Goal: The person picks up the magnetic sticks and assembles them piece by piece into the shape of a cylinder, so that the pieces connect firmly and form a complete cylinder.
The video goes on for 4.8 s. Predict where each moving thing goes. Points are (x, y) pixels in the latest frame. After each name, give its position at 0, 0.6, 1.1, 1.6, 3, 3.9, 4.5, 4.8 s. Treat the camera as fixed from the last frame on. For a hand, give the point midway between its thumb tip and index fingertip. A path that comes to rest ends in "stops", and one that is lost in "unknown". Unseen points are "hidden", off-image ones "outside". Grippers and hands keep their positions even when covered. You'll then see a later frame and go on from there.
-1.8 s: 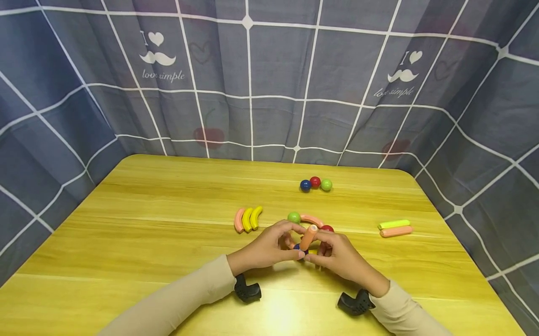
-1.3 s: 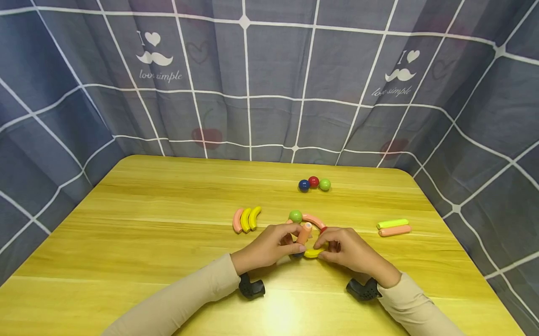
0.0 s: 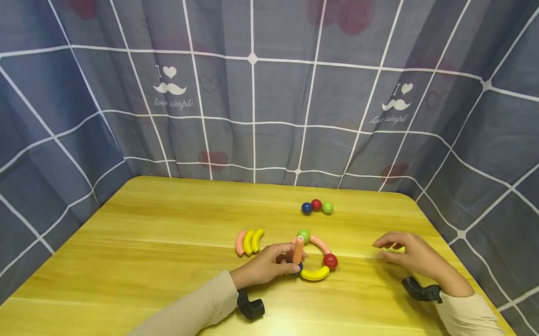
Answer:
magnetic ring structure of curved sticks and balls: (312, 258) (311, 255) (312, 254) (313, 254) (311, 254) (313, 250) (307, 251) (307, 247)
orange straight magnetic stick: (298, 250) (298, 249) (299, 248) (298, 247) (295, 237) (301, 220) (297, 216) (298, 213)
orange straight magnetic stick: (396, 256) (395, 260) (364, 241) (333, 238) (332, 253) (321, 249) (302, 248) (297, 242)
left hand: (302, 266) (301, 264) (300, 261) (300, 260) (296, 249) (298, 258) (302, 268) (297, 262)
right hand: (376, 255) (406, 267) (363, 255) (330, 249) (327, 266) (324, 268) (319, 265) (354, 245)

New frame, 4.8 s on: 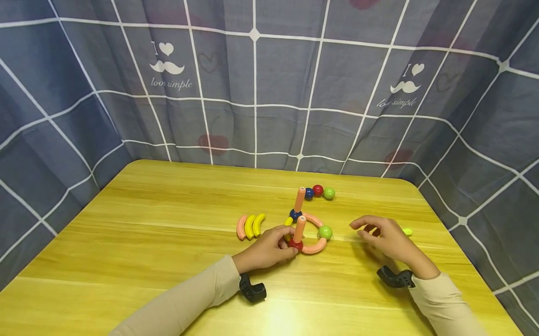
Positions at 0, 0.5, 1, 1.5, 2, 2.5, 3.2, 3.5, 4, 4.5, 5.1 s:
orange straight magnetic stick: (300, 200) (301, 201) (308, 205) (308, 206) (312, 204) stops
lime green straight magnetic stick: (407, 231) (397, 234) (370, 229) (344, 227) (338, 230) (337, 232) stops
green magnetic ball: (329, 193) (329, 193) (329, 193) (329, 193) (329, 193) (329, 193) (329, 193) (329, 193) (329, 193) (336, 202) (346, 205)
right hand: (355, 232) (406, 237) (375, 241) (338, 239) (333, 244) (330, 247) (335, 232) (341, 205) (329, 194) (336, 203) (343, 204)

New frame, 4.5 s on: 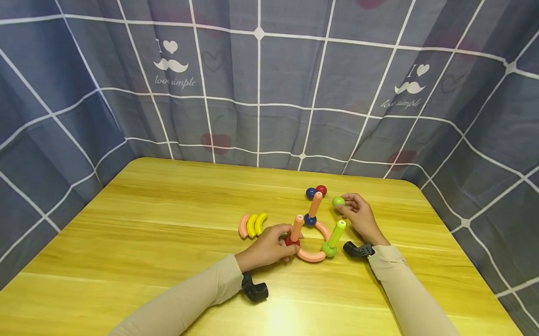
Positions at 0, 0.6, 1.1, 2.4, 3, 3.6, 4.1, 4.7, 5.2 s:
magnetic ring structure of curved sticks and balls: (311, 240) (311, 241) (311, 240) (309, 234) (309, 229) (307, 230) stops
orange straight magnetic stick: (315, 204) (316, 205) (316, 205) (319, 201) (329, 200) (328, 204) (331, 214) stops
orange straight magnetic stick: (296, 228) (297, 228) (297, 228) (294, 217) (297, 205) (292, 201) (296, 201) stops
lime green straight magnetic stick: (337, 233) (337, 234) (338, 234) (333, 232) (326, 230) (313, 232) (305, 235) (300, 232) (300, 231)
green magnetic ball: (339, 203) (350, 205) (346, 216) (342, 214) (336, 212) (321, 216) (312, 219) (304, 214) (304, 214)
left hand: (300, 246) (300, 246) (301, 246) (296, 230) (291, 226) (305, 241) stops
right hand: (339, 203) (346, 205) (340, 218) (334, 236) (320, 243) (312, 249) (312, 253) (309, 254) (342, 225)

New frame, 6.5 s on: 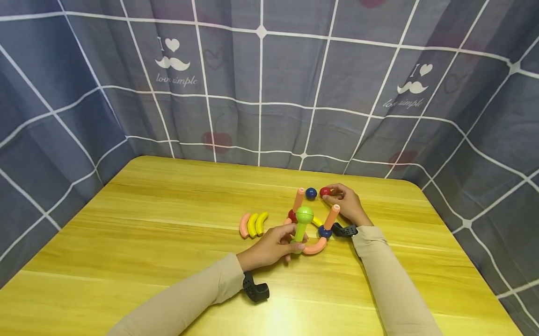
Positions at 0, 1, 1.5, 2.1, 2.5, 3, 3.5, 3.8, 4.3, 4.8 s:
orange straight magnetic stick: (332, 217) (332, 218) (332, 219) (332, 218) (334, 227) (335, 240) (334, 240) (334, 241) (333, 243) (331, 244)
orange straight magnetic stick: (298, 200) (299, 199) (299, 199) (299, 199) (307, 195) (322, 207) (322, 206) (321, 206) (323, 208) (328, 209)
lime green straight magnetic stick: (301, 232) (300, 232) (301, 231) (301, 232) (299, 226) (291, 224) (295, 224) (295, 224) (295, 224) (297, 219)
green magnetic ball: (304, 215) (305, 215) (305, 214) (305, 215) (306, 207) (288, 206) (299, 207) (300, 207) (300, 206) (300, 202)
red magnetic ball: (325, 192) (345, 198) (342, 201) (341, 203) (344, 212) (343, 224) (342, 224) (343, 224) (341, 227) (338, 227)
left hand: (305, 246) (305, 245) (305, 245) (305, 245) (302, 241) (300, 237) (300, 240) (300, 238) (299, 230) (264, 215)
right hand: (325, 193) (344, 197) (338, 202) (326, 232) (326, 242) (326, 257) (325, 256) (326, 254) (325, 259) (321, 259)

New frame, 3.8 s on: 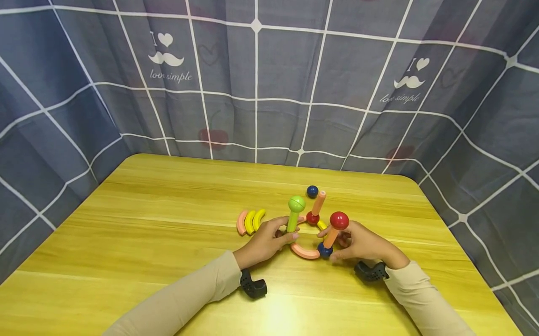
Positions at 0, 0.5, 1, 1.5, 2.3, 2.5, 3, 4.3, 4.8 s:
orange straight magnetic stick: (331, 237) (330, 240) (328, 240) (322, 238) (323, 236) (324, 236) (325, 236) (317, 239) (318, 240)
orange straight magnetic stick: (318, 203) (320, 205) (325, 205) (331, 204) (336, 203) (337, 203) (337, 203) (337, 209) (337, 211)
lime green straight magnetic stick: (292, 221) (292, 221) (294, 216) (296, 209) (300, 205) (300, 205) (301, 204) hidden hidden
green magnetic ball: (296, 203) (297, 203) (297, 199) (300, 191) (305, 188) stops
red magnetic ball: (339, 220) (338, 223) (335, 223) (329, 220) (330, 218) (330, 218) (330, 219) (321, 222) (322, 222)
pink curved magnetic stick: (241, 221) (241, 221) (242, 222) (242, 223) (246, 206) (265, 207) (294, 210) (303, 207) (302, 206)
left hand: (298, 235) (296, 227) (261, 212) (240, 214) (248, 200) (267, 203) (295, 209) (304, 207) (306, 222)
right hand: (323, 250) (323, 255) (318, 255) (314, 256) (315, 255) (316, 251) (317, 243) (314, 246) (338, 232)

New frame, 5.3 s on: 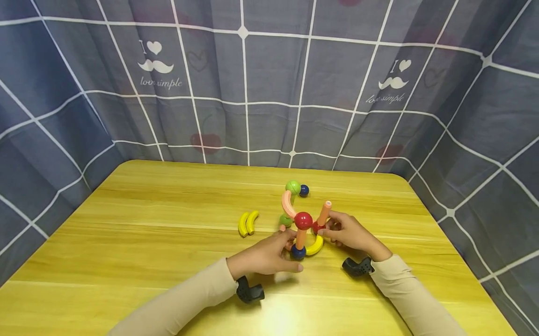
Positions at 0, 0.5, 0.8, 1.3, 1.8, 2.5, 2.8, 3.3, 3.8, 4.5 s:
magnetic ring structure of curved sticks and balls: (302, 235) (292, 234) stops
orange straight magnetic stick: (301, 239) (281, 233) (279, 233) (277, 230) (278, 229) (281, 223) (281, 223) (281, 221) (278, 217) (277, 215)
orange straight magnetic stick: (324, 213) (315, 219) (315, 219) (314, 218) (315, 218) (317, 216) (317, 217) (317, 217) (317, 224) (314, 233)
lime green straight magnetic stick: hidden (285, 198) (285, 197) (286, 195) (287, 195) (293, 191) (292, 191) (293, 190) (299, 195) (306, 200)
green magnetic ball: (293, 188) (288, 184) (288, 183) (289, 181) (291, 182) (295, 178) (295, 178) (296, 176) (304, 178) (312, 184)
red magnetic ball: (303, 220) (282, 215) (279, 213) (278, 210) (279, 209) (284, 204) (284, 204) (284, 202) (281, 198) (280, 195)
blue magnetic ball: (304, 190) (304, 190) (304, 190) (303, 193) (326, 212) (331, 197) (323, 200) (323, 201) (323, 208) (321, 218)
pink curved magnetic stick: (286, 204) (273, 196) (273, 195) (273, 192) (275, 191) (279, 186) (279, 185) (280, 184) (286, 181) (293, 181)
left hand: (300, 255) (283, 249) (279, 245) (277, 241) (279, 240) (281, 236) (282, 236) (279, 233) (276, 229) (249, 211)
right hand: (317, 231) (310, 237) (317, 219) (301, 196) (322, 211) (332, 199) (322, 203) (311, 227) (309, 240) (307, 249)

